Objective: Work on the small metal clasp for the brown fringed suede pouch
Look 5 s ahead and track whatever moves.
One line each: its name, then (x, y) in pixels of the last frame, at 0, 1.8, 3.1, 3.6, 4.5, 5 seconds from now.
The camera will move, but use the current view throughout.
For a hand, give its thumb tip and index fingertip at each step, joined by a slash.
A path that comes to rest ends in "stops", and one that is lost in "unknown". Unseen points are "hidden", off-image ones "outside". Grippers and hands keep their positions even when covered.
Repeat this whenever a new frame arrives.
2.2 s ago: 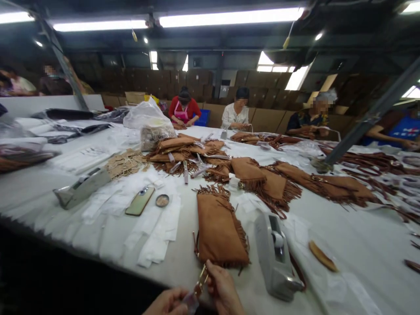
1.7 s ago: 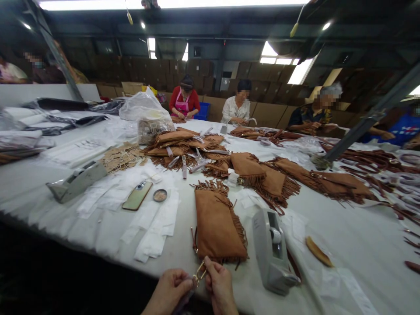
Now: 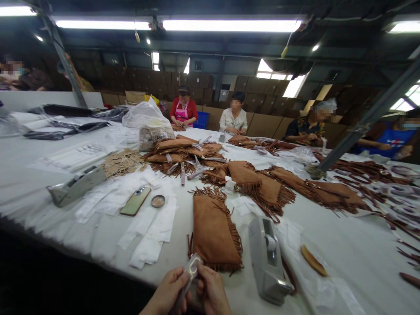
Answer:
plastic-sleeved brown strap with metal clasps: (190, 271) (188, 278) hidden (198, 272) (199, 268) (196, 269)
left hand: (191, 268)/(193, 279) (175, 282)/(176, 279) unknown
right hand: (199, 260)/(197, 272) (203, 251)/(203, 261) (283, 271)/(277, 274) (286, 301)/(280, 310) (198, 268)/(199, 283) (198, 270)/(197, 283)

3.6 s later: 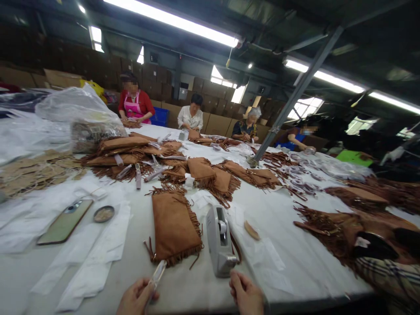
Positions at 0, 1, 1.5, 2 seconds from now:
left hand: (159, 277)/(157, 288) (156, 275)/(162, 275) (153, 267)/(155, 280) (154, 267)/(157, 276)
right hand: (233, 268)/(229, 277) (156, 272)/(158, 287) (157, 274)/(156, 288) (171, 273)/(172, 263)

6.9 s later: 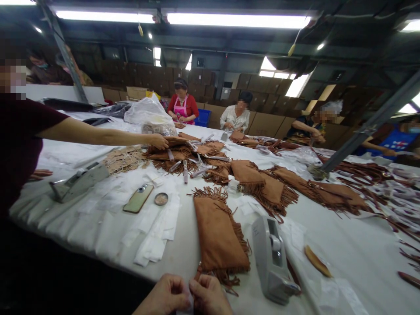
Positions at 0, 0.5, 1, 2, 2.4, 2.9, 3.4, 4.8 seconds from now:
brown fringed suede pouch: (220, 234) (220, 233) (220, 232) (219, 233) (214, 241) stops
plastic-sleeved brown strap with metal clasps: (191, 297) (187, 301) (193, 298) (197, 278) (195, 303) (197, 313) (199, 305) (195, 294)
left hand: (191, 302)/(186, 300) (181, 295)/(174, 305) (181, 307)/(176, 313) (195, 285)/(186, 294) (190, 311)/outside (201, 298)/(193, 314) (201, 295)/(197, 298) (199, 292)/(201, 299)
right hand: (189, 280)/(193, 290) (197, 273)/(199, 284) (195, 274)/(197, 284) (212, 261)/(209, 270) (212, 278)/(211, 286) (208, 282)/(205, 294) (210, 281)/(206, 294) (201, 287)/(200, 313)

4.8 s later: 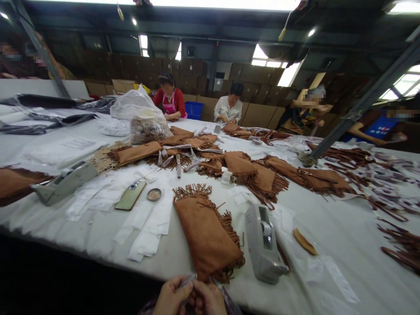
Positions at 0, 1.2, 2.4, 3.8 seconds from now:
plastic-sleeved brown strap with metal clasps: (189, 283) (185, 284) (199, 280) (196, 282)
left hand: (193, 280)/(196, 286) (179, 284)/(182, 279) (204, 276)/(201, 291) (195, 283)/(196, 293)
right hand: (194, 276)/(194, 299) (192, 262)/(195, 279) (277, 256)/(272, 259) (200, 278)/(199, 291)

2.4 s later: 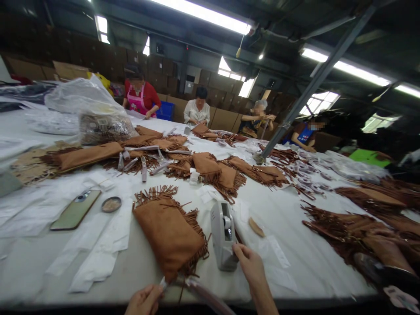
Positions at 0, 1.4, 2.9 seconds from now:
left hand: (166, 281)/(164, 297) (158, 290)/(160, 300) (165, 280)/(163, 285)
right hand: (233, 242)/(230, 246) (162, 284)/(161, 298) (169, 280)/(168, 295)

